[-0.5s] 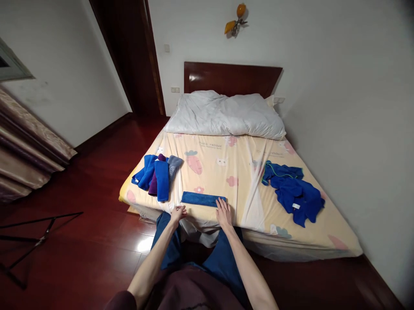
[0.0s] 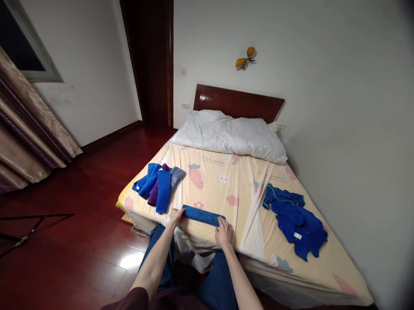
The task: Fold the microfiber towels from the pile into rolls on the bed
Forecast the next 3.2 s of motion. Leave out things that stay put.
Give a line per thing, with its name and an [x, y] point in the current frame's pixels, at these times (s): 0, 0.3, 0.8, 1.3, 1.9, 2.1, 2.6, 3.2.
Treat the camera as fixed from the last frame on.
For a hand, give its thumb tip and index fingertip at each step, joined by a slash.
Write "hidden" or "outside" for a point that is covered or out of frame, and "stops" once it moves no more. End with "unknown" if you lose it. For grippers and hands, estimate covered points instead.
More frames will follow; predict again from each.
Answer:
teal-blue folded microfiber towel: [203, 216] [203, 215] [198, 207] [185, 195] [179, 196] [181, 194] [187, 188] [187, 185]
left hand: [184, 208]/[179, 209] [189, 207]/[190, 204] [185, 202]/[190, 200] [185, 187]/[188, 184] [178, 186]/[184, 181] [179, 182]/[184, 171] [188, 217]/[194, 214] [182, 205]/[186, 201]
right hand: [219, 228]/[217, 218] [219, 226]/[217, 217] [210, 219]/[206, 212] [184, 207]/[183, 204] [178, 209]/[178, 206] [179, 212]/[183, 202] [196, 240]/[199, 231] [198, 209]/[198, 208]

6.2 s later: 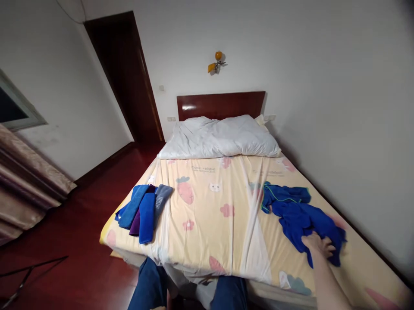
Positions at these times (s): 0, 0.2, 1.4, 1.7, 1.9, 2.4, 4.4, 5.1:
royal blue microfiber towel: [309, 224] [307, 226] [195, 285] [190, 288] [196, 286] [193, 286] outside outside
right hand: [304, 235]/[309, 230] [318, 237]/[319, 230] outside outside outside outside [232, 257]/[228, 252] [258, 297]/[260, 296]

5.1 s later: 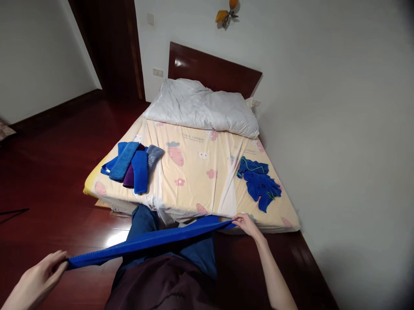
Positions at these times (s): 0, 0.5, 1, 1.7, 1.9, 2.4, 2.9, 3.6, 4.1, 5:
royal blue microfiber towel: [158, 239] [187, 205] [208, 177] [208, 199] [212, 163] [203, 176] [201, 188] stops
right hand: [232, 221]/[233, 221] [259, 191]/[259, 191] [280, 197]/[278, 196] [268, 182]/[269, 185] [278, 167]/[276, 166] [255, 195]/[252, 194] [250, 216]/[248, 214] [244, 205]/[242, 201] [223, 182]/[226, 178] [227, 187]/[233, 183]

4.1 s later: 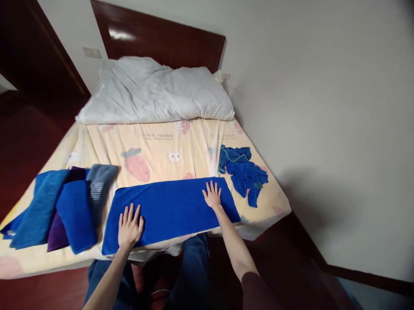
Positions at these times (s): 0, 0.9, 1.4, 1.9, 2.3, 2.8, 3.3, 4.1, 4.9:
left hand: [142, 218]/[140, 205] [141, 219]/[140, 207] [135, 192]/[127, 184] [127, 219]/[125, 207] [126, 220]/[123, 208] [115, 287]/[113, 270] [116, 292]/[117, 272] [120, 304]/[121, 282] [123, 303]/[124, 282]
right hand: [204, 190]/[208, 182] [210, 196]/[216, 187] [210, 195]/[216, 186] [223, 199]/[225, 189] [221, 201]/[224, 192] [229, 270]/[230, 261] outside/[232, 309] [206, 286]/[207, 267] [182, 257]/[184, 238]

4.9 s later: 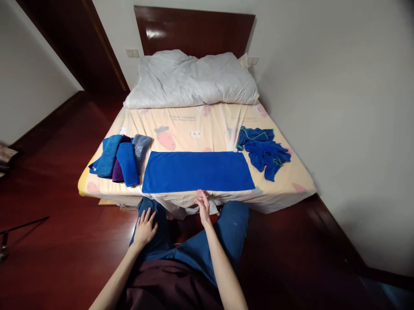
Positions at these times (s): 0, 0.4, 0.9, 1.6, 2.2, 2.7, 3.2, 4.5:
royal blue microfiber towel: [198, 171] [198, 171] [198, 171] [199, 170] [199, 170] [200, 173] [198, 172] [202, 133]
left hand: [155, 223]/[156, 212] [155, 222]/[156, 212] [155, 222]/[156, 212] [156, 222]/[156, 212] [188, 167]/[191, 167] [199, 153]/[199, 150] [201, 150]/[200, 147] [164, 87]/[163, 90]
right hand: [197, 199]/[200, 189] [196, 199]/[199, 190] [197, 199]/[201, 190] [193, 194]/[198, 184] [196, 193]/[200, 185] [200, 191]/[201, 187] [198, 193]/[200, 188] [248, 135]/[254, 130]

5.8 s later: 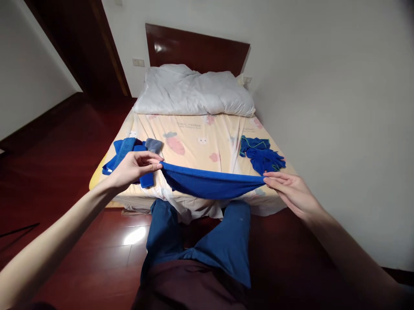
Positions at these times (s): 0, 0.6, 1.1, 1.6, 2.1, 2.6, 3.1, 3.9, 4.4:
royal blue microfiber towel: [210, 183] [200, 155] [195, 165] [195, 172] [195, 177] stops
left hand: [163, 166]/[164, 161] [175, 129]/[171, 123] [171, 175]/[169, 172] [171, 187]/[169, 188] [169, 195]/[167, 195] [174, 184]/[171, 187] [178, 158]/[176, 160] [179, 151]/[179, 150] [180, 154]/[179, 153]
right hand: [265, 180]/[264, 174] [237, 138]/[241, 135] [217, 178]/[219, 179] [217, 191]/[218, 190] [217, 198]/[217, 198] [215, 187]/[215, 190] [209, 162]/[211, 165] [210, 154]/[210, 156] [209, 155]/[210, 155]

